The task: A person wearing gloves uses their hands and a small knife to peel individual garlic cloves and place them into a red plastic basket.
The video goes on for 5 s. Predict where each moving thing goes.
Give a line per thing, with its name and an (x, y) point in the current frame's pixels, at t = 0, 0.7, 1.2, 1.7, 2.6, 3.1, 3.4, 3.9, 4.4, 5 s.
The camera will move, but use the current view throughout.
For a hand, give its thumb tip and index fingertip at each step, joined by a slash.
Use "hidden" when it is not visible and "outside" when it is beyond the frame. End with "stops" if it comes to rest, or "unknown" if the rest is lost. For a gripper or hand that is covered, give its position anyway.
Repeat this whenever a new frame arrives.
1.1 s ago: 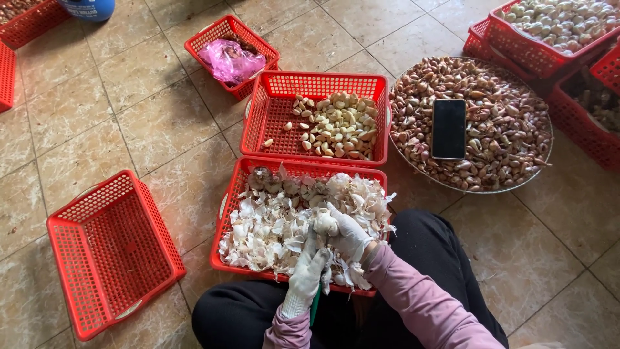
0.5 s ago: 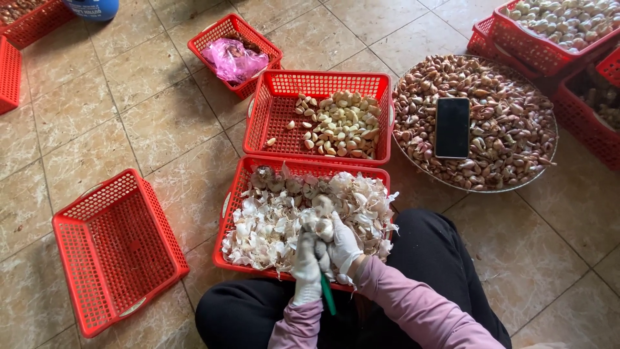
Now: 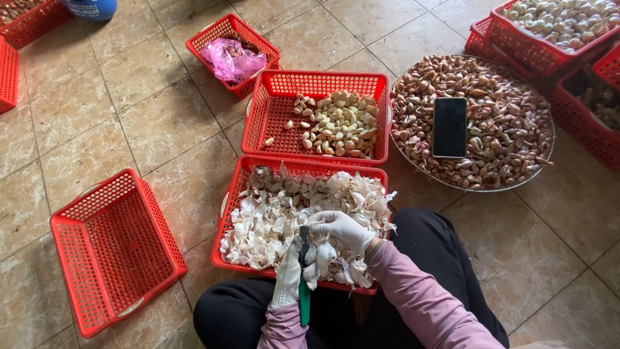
small green-handled knife: (304, 276) (310, 291) (306, 282) (305, 282) (309, 281) (301, 278) (308, 290) (302, 277) (311, 292) (310, 282)
white garlic bulb: (325, 252) (323, 247) (327, 255) (333, 249) (337, 254) (337, 257) (329, 252) (332, 249) (331, 244) (329, 251)
left hand: (303, 248)/(313, 241) (313, 244)/(306, 227) (299, 239)/(305, 229) (308, 246)/(307, 231) (311, 240)/(312, 235) (290, 235)/(294, 227) (319, 245)/(314, 229) (294, 243)/(294, 228) (314, 240)/(313, 227) (300, 234)/(313, 237)
right hand: (309, 232)/(309, 224) (317, 225)/(313, 224) (309, 228)/(316, 231) (317, 227)/(315, 225) (312, 232)/(310, 230) (315, 235)/(308, 224) (314, 218)/(308, 221) (315, 229)/(306, 212) (316, 219)/(313, 216) (313, 225)/(314, 220)

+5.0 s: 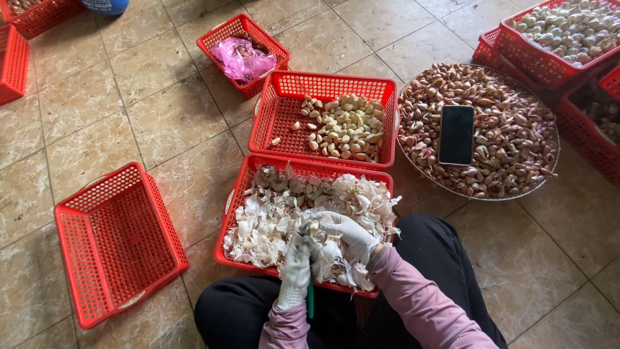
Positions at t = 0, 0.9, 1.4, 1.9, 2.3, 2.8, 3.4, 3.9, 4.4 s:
small green-handled knife: (311, 281) (307, 283) (319, 247) (318, 246) (305, 273) (308, 289) (311, 277) (310, 281) (302, 271)
left hand: (303, 233)/(315, 236) (318, 249)/(323, 231) (316, 249)/(320, 231) (306, 247)/(321, 244) (302, 243)/(296, 221) (312, 248)/(307, 218) (306, 244)/(310, 222) (310, 246)/(304, 219) (289, 235)/(285, 222)

